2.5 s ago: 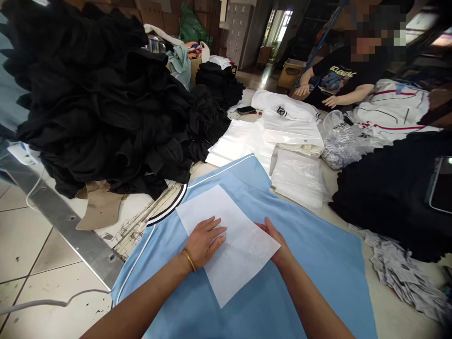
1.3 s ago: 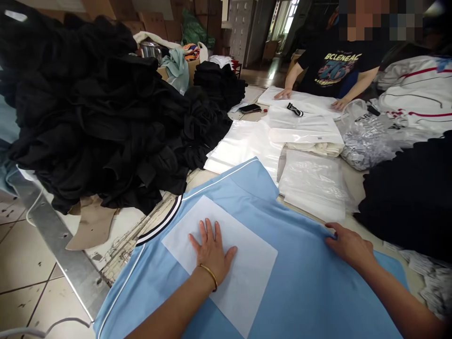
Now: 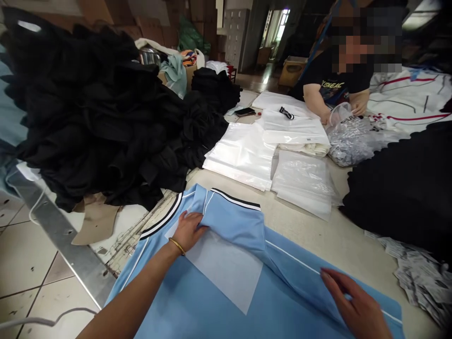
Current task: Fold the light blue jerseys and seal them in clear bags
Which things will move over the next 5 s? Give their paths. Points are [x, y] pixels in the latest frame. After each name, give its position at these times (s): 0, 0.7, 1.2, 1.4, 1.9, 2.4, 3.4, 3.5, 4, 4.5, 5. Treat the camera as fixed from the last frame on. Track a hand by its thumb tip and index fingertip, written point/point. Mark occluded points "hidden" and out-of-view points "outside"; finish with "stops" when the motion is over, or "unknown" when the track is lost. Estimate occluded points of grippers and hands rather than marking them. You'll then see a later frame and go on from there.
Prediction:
light blue jersey: [244, 287] [235, 293] [239, 305] [235, 305] [232, 306] [238, 298] [248, 298] [247, 303] [247, 306] [240, 323] [237, 314]
left hand: [206, 228]/[209, 224] [182, 225]/[197, 217] [201, 200]/[190, 187] [239, 255]/[242, 237] [223, 237]/[221, 234] [251, 291]/[256, 263] [242, 240]/[239, 225] [212, 206]/[211, 198] [204, 216]/[207, 208] [210, 233]/[210, 245] [193, 239]/[193, 227]
right hand: [320, 277]/[318, 271] [293, 314]/[282, 304] outside/[343, 318] [365, 336]/[351, 321] outside/[346, 337] [291, 297]/[281, 285] [345, 335]/[349, 311] [336, 335]/[340, 308] [247, 334]/[227, 320] [269, 246]/[255, 252] [249, 264]/[254, 252]

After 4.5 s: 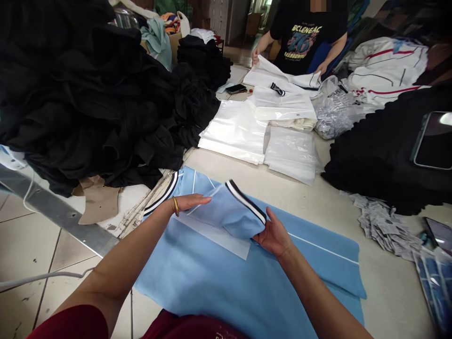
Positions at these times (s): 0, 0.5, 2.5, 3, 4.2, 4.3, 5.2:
light blue jersey: [244, 259] [240, 256] [232, 247] [233, 245] [246, 245] [248, 246] [248, 236]
left hand: [213, 199]/[213, 210] [198, 207]/[196, 199] [170, 220]/[179, 221] [180, 226]/[183, 224] [165, 230]/[162, 217] [168, 226]/[167, 214] [214, 244]/[208, 219]
right hand: [263, 206]/[252, 212] [247, 223]/[251, 214] [354, 311]/[349, 307] [348, 290]/[345, 288] [253, 190]/[248, 195] [245, 198]/[246, 192] [250, 206]/[253, 189]

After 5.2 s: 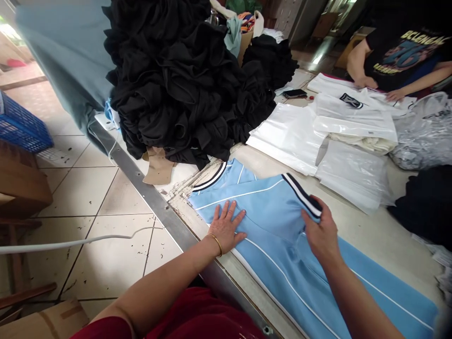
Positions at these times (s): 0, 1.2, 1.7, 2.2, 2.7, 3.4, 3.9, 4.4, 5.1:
light blue jersey: [290, 240] [271, 238] [269, 235] [259, 236] [298, 249] [261, 243] [270, 259] [271, 257] [272, 251]
left hand: [249, 236]/[246, 212] [279, 277]/[288, 254] [283, 276]/[297, 263] outside [398, 335]/[392, 327] [235, 214]/[244, 203] [283, 212]/[275, 204] [273, 204]/[265, 200] [269, 207]/[270, 193]
right hand: [299, 212]/[306, 196] outside/[384, 336] outside [402, 302]/[419, 292] [412, 250]/[402, 229] [290, 234]/[293, 232] [302, 233]/[303, 224] [313, 237]/[317, 228] [330, 240]/[332, 234]

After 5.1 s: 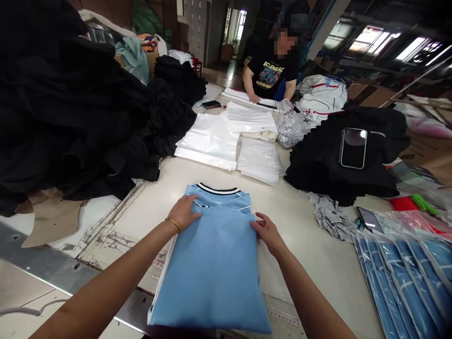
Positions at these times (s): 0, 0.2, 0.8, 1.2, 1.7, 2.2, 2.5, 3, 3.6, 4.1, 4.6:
light blue jersey: [213, 252] [216, 253] [214, 245] [218, 248] [213, 247] [213, 244] [212, 241] [205, 242] [212, 242] [212, 239] [237, 217]
left hand: [201, 211]/[200, 198] [229, 228]/[231, 210] [243, 235]/[240, 214] [241, 237]/[241, 218] [162, 291]/[157, 305] [167, 294]/[164, 307] [164, 297]/[162, 310] [162, 269]/[161, 259] [184, 210]/[182, 202] [197, 190]/[191, 193] [179, 222]/[185, 215]
right hand: [252, 219]/[255, 213] [241, 226]/[243, 212] [255, 282]/[253, 274] [268, 288]/[267, 289] [238, 221]/[245, 211] [195, 210]/[196, 204] [195, 205]/[195, 204] [200, 198]/[201, 192] [250, 213]/[254, 210] [240, 203]/[241, 201] [292, 255]/[290, 248]

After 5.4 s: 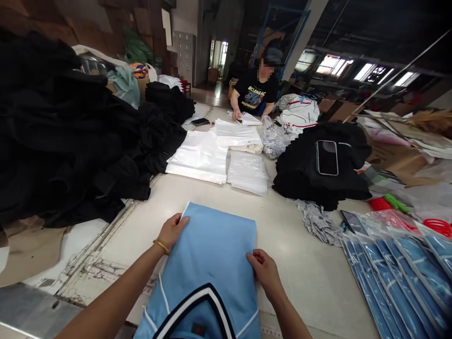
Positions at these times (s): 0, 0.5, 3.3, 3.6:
light blue jersey: [210, 271] [209, 271] [249, 275] [273, 281]
clear plastic bag: hidden hidden [215, 208] [217, 218]
left hand: [190, 216]/[190, 220] [186, 256]/[180, 250] [233, 248]/[231, 248] [204, 272]/[209, 280]
right hand: [249, 252]/[250, 254] [239, 253]/[240, 253] [253, 267]/[244, 257] [276, 259]/[270, 253]

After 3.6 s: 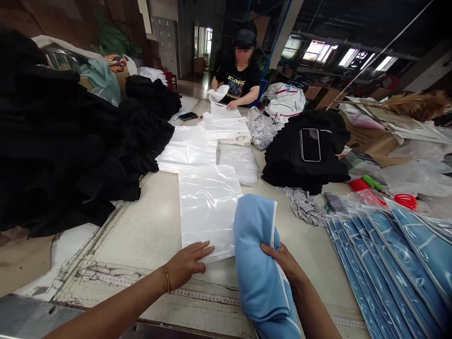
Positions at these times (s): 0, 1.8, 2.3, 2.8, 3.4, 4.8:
light blue jersey: [261, 264] [237, 241] [241, 238] [235, 235] [225, 228] [217, 217]
clear plastic bag: [208, 212] [243, 227] [237, 230] [235, 231] [227, 233] [219, 228]
left hand: [199, 264]/[204, 271] [224, 291]/[229, 281] [231, 291]/[229, 297] [226, 286]/[227, 289] [228, 299]/[231, 300] [282, 255]/[278, 254]

